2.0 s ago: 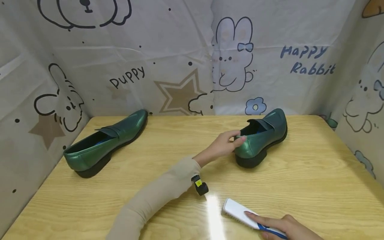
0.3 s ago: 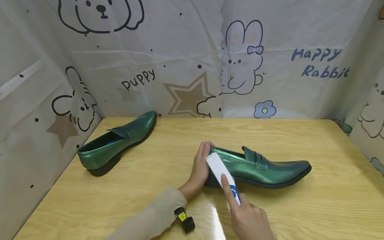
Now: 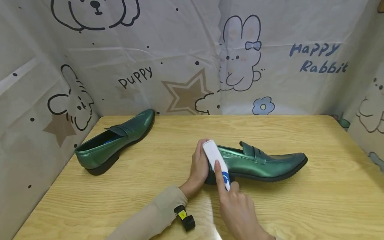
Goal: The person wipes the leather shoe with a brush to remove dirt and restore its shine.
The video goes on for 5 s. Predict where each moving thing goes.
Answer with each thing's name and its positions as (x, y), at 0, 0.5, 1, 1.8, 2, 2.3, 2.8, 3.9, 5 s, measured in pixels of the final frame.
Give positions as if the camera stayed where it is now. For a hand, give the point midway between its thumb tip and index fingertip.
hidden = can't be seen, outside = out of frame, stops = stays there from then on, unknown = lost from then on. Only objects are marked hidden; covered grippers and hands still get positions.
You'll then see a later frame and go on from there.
white shoe brush with blue handle: (220, 168) (221, 174) (218, 166) (226, 178) (222, 166) (223, 155) (224, 180) (230, 178) (235, 171)
right hand: (218, 176) (217, 183) (216, 174) (224, 188) (221, 176) (220, 164) (221, 189) (227, 188) (232, 181)

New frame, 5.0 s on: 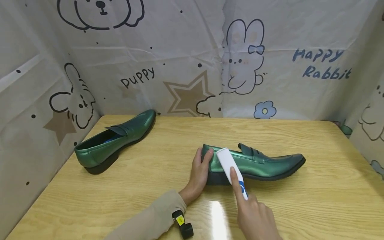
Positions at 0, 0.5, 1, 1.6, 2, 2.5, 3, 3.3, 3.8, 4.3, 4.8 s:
white shoe brush with blue handle: (235, 175) (228, 157) (233, 171) (233, 163) (238, 174) (232, 159) (240, 175) (233, 160) (245, 175) (241, 157) (249, 174)
right hand: (232, 185) (226, 167) (229, 184) (228, 179) (238, 202) (232, 183) (238, 201) (230, 180) (240, 189) (232, 165) (239, 181)

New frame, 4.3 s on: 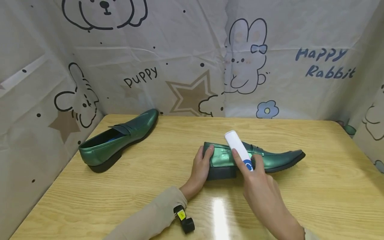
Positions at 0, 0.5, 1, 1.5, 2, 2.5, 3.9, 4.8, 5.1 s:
white shoe brush with blue handle: (243, 156) (251, 174) (242, 158) (248, 169) (253, 180) (243, 171) (264, 187) (268, 181) (265, 171)
left hand: (209, 145) (210, 146) (209, 146) (209, 146) (210, 148) (210, 148) (216, 144) stops
right hand: (235, 164) (242, 180) (235, 164) (240, 175) (246, 190) (237, 178) (256, 191) (261, 188) (259, 179)

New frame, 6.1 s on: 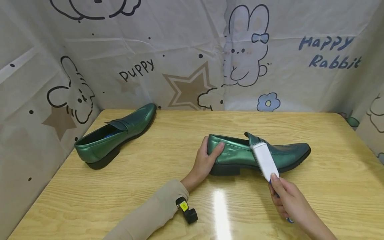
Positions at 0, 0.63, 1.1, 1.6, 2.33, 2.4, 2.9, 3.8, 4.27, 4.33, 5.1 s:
green leather loafer: (257, 155) (256, 154) (256, 155) (254, 153) (241, 148) stops
white shoe brush with blue handle: (271, 173) (280, 172) (278, 180) (275, 168) (258, 168) (253, 165) (258, 174) (255, 172) (256, 167) (257, 170) (257, 173)
left hand: (216, 140) (216, 140) (216, 139) (216, 140) (201, 132) stops
right hand: (264, 181) (274, 183) (271, 189) (268, 180) (253, 175) (248, 172) (250, 179) (247, 178) (248, 174) (250, 178) (251, 181)

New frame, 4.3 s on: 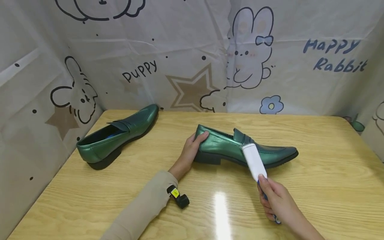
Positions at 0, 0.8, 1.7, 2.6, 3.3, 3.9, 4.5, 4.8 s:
white shoe brush with blue handle: (260, 174) (260, 177) (259, 166) (256, 180) (258, 166) (265, 180) (266, 178) (270, 188)
right hand: (253, 181) (254, 185) (252, 174) (249, 187) (252, 175) (259, 188) (260, 187) (263, 194)

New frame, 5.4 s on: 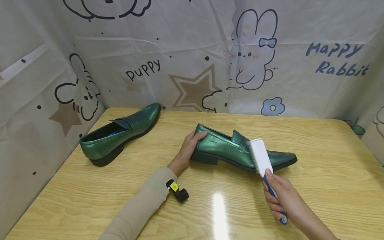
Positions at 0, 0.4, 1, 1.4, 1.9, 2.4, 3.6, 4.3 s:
white shoe brush with blue handle: (265, 171) (266, 182) (271, 193) (273, 175) (278, 197) (277, 177) (289, 185) (288, 177)
right hand: (259, 180) (260, 189) (264, 197) (267, 183) (270, 202) (270, 186) (282, 193) (281, 184)

